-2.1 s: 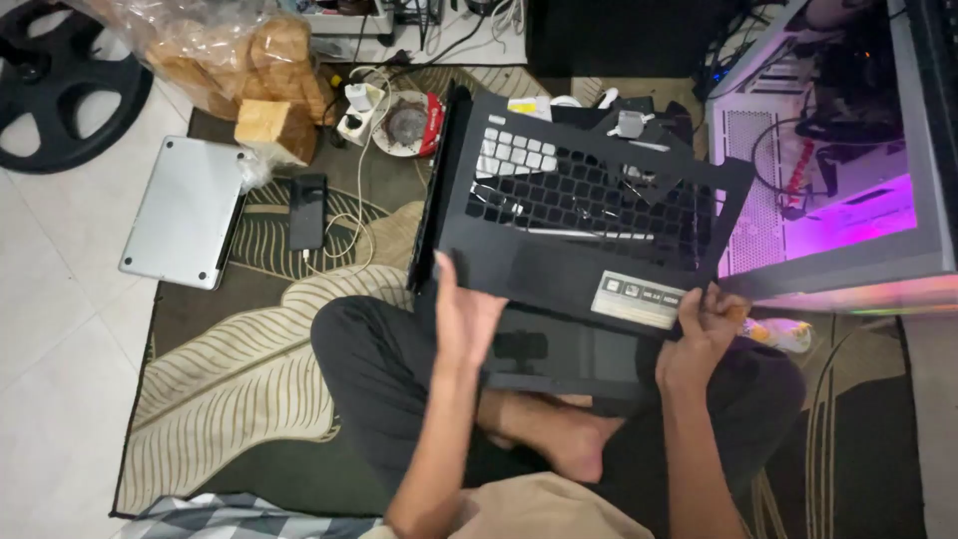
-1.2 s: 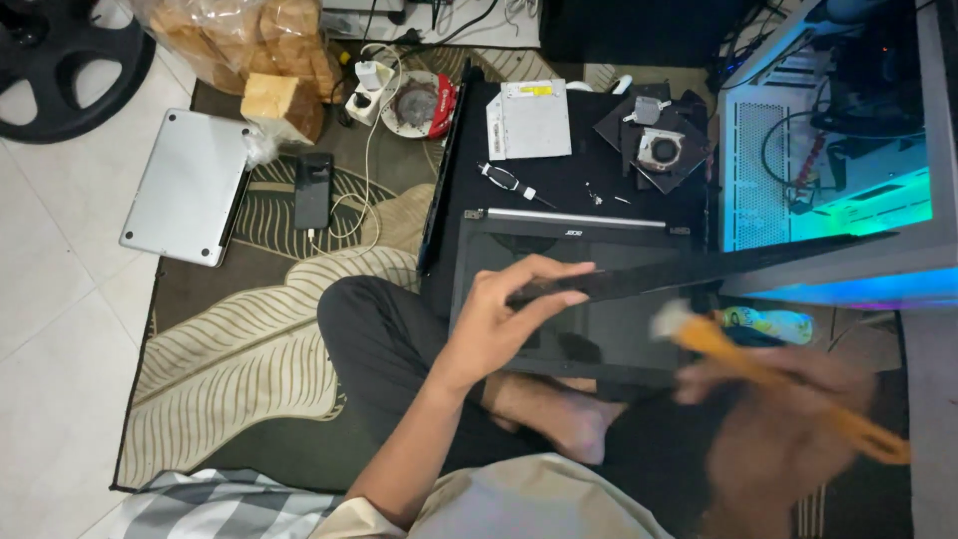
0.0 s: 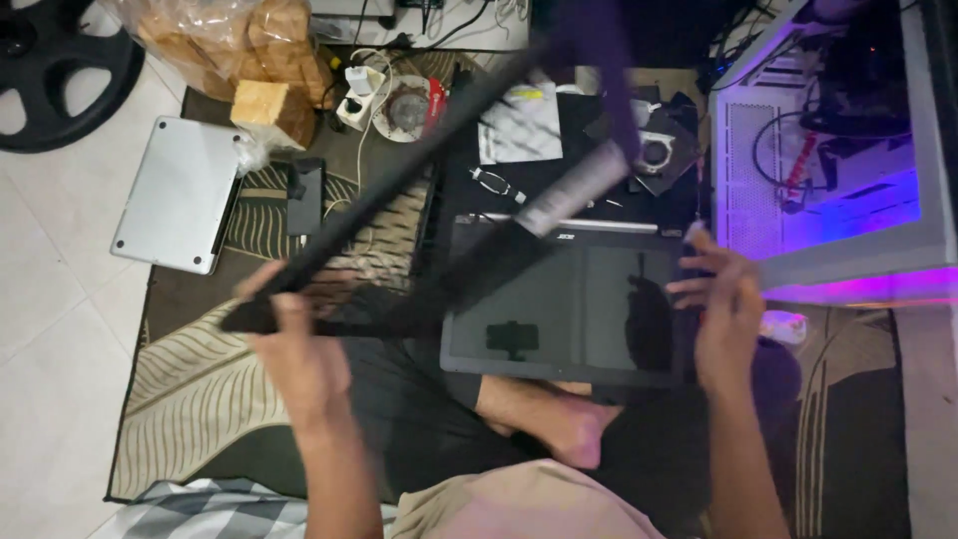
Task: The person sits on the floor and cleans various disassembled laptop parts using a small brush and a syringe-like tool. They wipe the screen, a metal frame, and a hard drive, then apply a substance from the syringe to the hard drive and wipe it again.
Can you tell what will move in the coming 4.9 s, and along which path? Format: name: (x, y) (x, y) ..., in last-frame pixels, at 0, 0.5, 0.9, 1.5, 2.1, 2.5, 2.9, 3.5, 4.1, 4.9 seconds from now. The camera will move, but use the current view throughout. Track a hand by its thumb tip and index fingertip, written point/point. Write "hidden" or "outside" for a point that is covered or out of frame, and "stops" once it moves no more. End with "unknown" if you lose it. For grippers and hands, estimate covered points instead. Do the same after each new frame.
black laptop keyboard frame: (442, 202) (367, 141) (401, 139) (392, 143) (407, 144) (423, 157) stops
small orange brush: (709, 258) (663, 278) (665, 278) (664, 277) (662, 277) (666, 280) (667, 278) (575, 277) (732, 273) (699, 258)
left hand: (285, 295)/(279, 266) (313, 216)/(299, 195) (359, 219)/(352, 193) (361, 222)/(350, 199) (379, 214)/(370, 192) (406, 217)/(398, 199) (400, 219)/(403, 202) (379, 242)/(391, 228) (374, 244)/(384, 212) (376, 236)/(396, 226)
right hand: (739, 265)/(703, 255) (668, 275)/(646, 265) (670, 276)/(646, 266) (670, 277)/(644, 267) (668, 277)/(641, 268) (673, 278)/(646, 268) (674, 279)/(648, 267) (570, 272)/(572, 268) (725, 272)/(733, 263) (705, 248)/(705, 252)

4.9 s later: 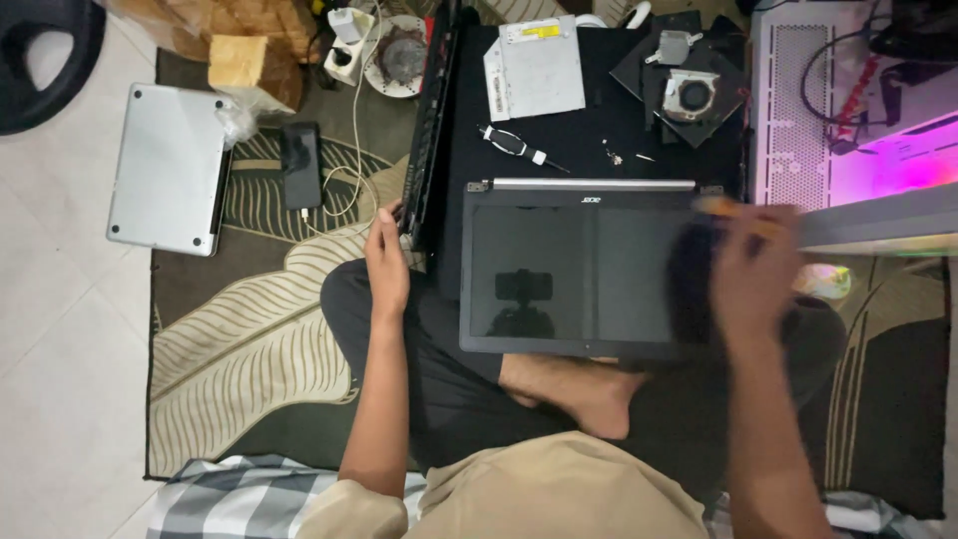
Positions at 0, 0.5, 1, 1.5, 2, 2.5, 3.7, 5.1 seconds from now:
black laptop keyboard frame: (428, 120) (427, 121) (429, 121) (429, 121) (427, 134) (429, 136) (426, 149) (428, 109)
small orange brush: (744, 219) (505, 256) (619, 252) (809, 260) (536, 306) (537, 331) (623, 323) (677, 257)
left hand: (380, 212)/(402, 198) (385, 211)/(403, 193) (399, 208)/(409, 191) (400, 212)/(408, 195) (399, 213)/(408, 195) (403, 214)/(412, 197) (401, 213)/(410, 194) (442, 172)/(446, 162)
right hand: (753, 208)/(751, 212) (493, 260)/(497, 255) (613, 266)/(613, 258) (811, 254)/(819, 250) (528, 312)/(532, 301) (528, 341)/(529, 329) (619, 329)/(627, 331) (680, 273)/(686, 261)

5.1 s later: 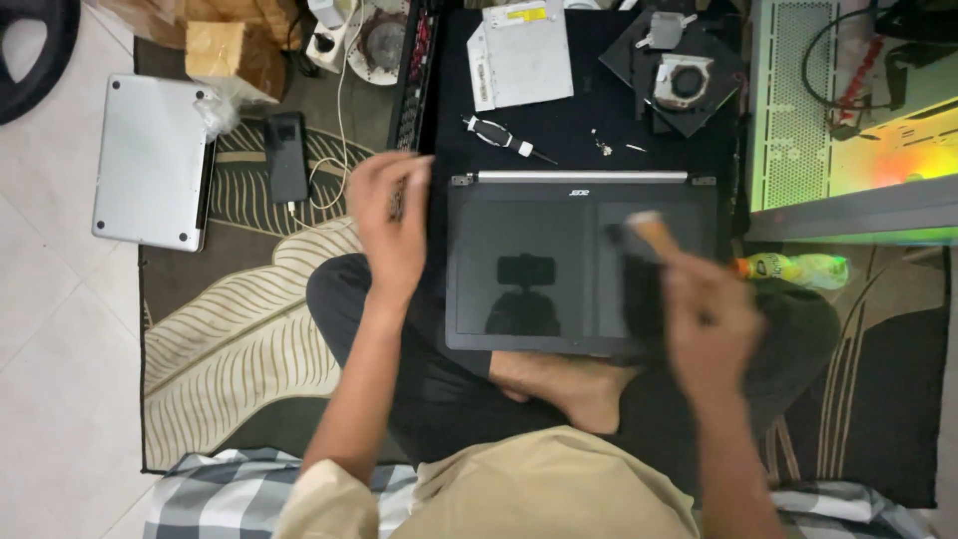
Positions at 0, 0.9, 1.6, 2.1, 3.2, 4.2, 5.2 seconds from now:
small orange brush: (671, 255) (569, 273) stops
black and white screwdriver: (503, 139) (591, 172) (765, 188) (768, 187) (768, 195) (615, 283) (615, 283)
left hand: (424, 171)/(428, 161) (593, 183)/(594, 158) (551, 249)/(543, 197) (552, 245)/(555, 193) (556, 246)/(555, 200) (554, 242)/(559, 217) (554, 236)/(559, 218)
right hand: (673, 273)/(678, 261) (604, 283)/(610, 250) (791, 213)/(783, 184) (799, 214)/(784, 182) (763, 216)/(756, 193) (642, 187)/(652, 158) (653, 176)/(663, 181)

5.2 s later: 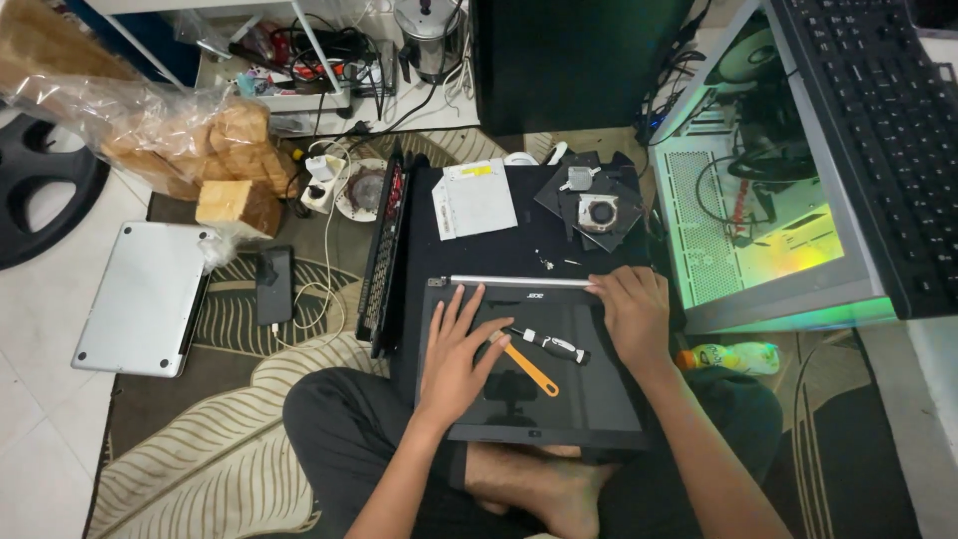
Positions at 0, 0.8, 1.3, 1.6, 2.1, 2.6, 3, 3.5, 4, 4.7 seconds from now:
small orange brush: (525, 365) (525, 365) (525, 365) (525, 365) (510, 374) (570, 424) (598, 378) (593, 392) (611, 385) (553, 425)
long silver hinge cover strip: (522, 281) (523, 281) (509, 284) (435, 321) (422, 324) (446, 335) (527, 393) (537, 402) (544, 410) (482, 346)
left hand: (510, 336)/(514, 321) (509, 336)/(513, 321) (503, 333)/(504, 312) (452, 324)/(487, 335) (428, 320)/(466, 337) (452, 335)/(474, 329) (523, 385)/(549, 362) (536, 402)/(561, 371) (542, 394)/(572, 375) (465, 334)/(483, 299)
right hand: (589, 283)/(598, 287) (591, 288)/(596, 290) (576, 299)/(581, 300) (478, 392)/(491, 381) (521, 387)/(530, 378) (570, 426)/(579, 429) (603, 369)/(581, 366) (600, 384)/(576, 395) (611, 384)/(592, 383) (547, 421)/(527, 419)

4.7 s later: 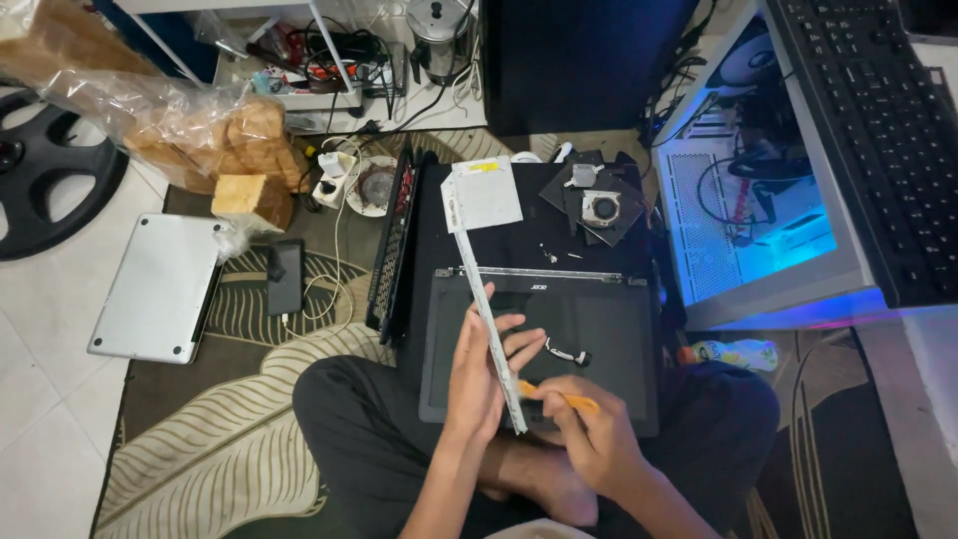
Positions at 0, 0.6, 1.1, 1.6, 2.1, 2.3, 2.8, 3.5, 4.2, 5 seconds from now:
small orange brush: (558, 397) (559, 401) (641, 304) (554, 423) (594, 314) (551, 303) (516, 265) (508, 272) (659, 321) (605, 315)
long silver hinge cover strip: (489, 329) (500, 340) (534, 364) (487, 320) (511, 373) (447, 352) (446, 338) (446, 335) (437, 334) (419, 248)
left hand: (475, 316)/(492, 285) (506, 332)/(506, 304) (539, 371)/(544, 361) (482, 308)/(500, 310) (502, 347)/(539, 348) (449, 331)/(471, 325) (442, 324)/(463, 316) (442, 324)/(463, 315) (432, 324)/(443, 320) (427, 230)/(419, 217)
right hand: (552, 398)/(533, 398) (564, 402)/(557, 424) (658, 311)/(634, 308) (552, 420)/(533, 424) (607, 318)/(589, 309) (557, 305)/(550, 299) (516, 271)/(516, 271) (513, 281)/(514, 282) (687, 348)/(673, 328) (615, 337)/(606, 311)

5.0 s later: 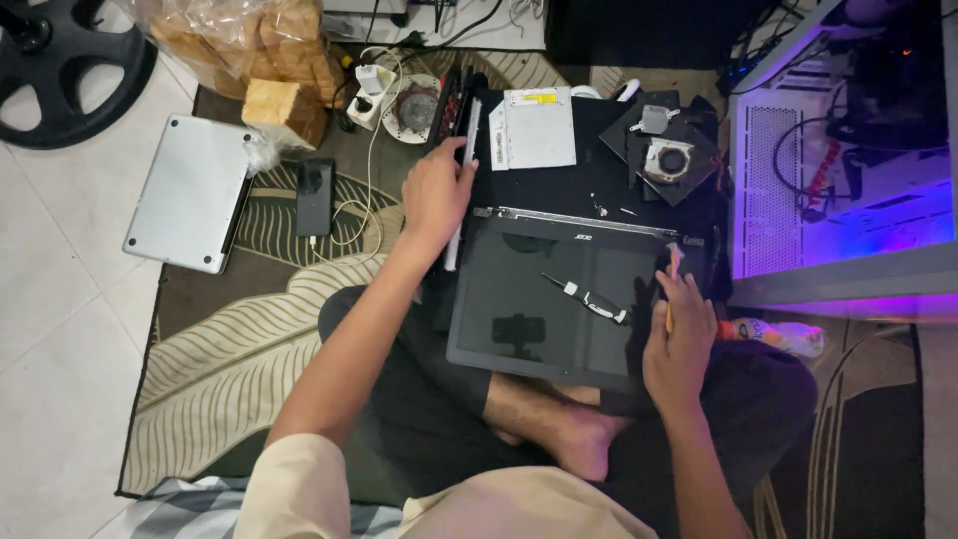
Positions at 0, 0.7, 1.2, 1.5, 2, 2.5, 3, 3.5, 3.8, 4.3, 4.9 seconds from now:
long silver hinge cover strip: (464, 183) (470, 187) (467, 186) (479, 163) (644, 108) (675, 124) stops
silver optical drive with yellow label: (533, 129) (533, 129) (533, 129) (533, 129) (533, 129) (533, 129) (533, 129) (547, 127) (542, 128) (544, 113) (539, 316)
left hand: (473, 164)/(464, 148) (484, 173)/(466, 158) (481, 173)/(465, 161) (480, 168)/(467, 162) (628, 69)/(616, 72) (645, 107)/(619, 108) (635, 105)/(621, 124) (540, 115)/(517, 80) (543, 147)/(513, 89) (537, 104)/(517, 71) (498, 269)/(530, 257)
right hand: (662, 304)/(658, 276) (666, 304)/(662, 276) (665, 305)/(659, 277) (664, 305)/(660, 277) (666, 307)/(661, 278) (666, 307)/(662, 279) (664, 307)/(660, 280) (665, 307)/(661, 279) (647, 305)/(665, 275) (662, 301)/(677, 301) (678, 310)/(675, 303)

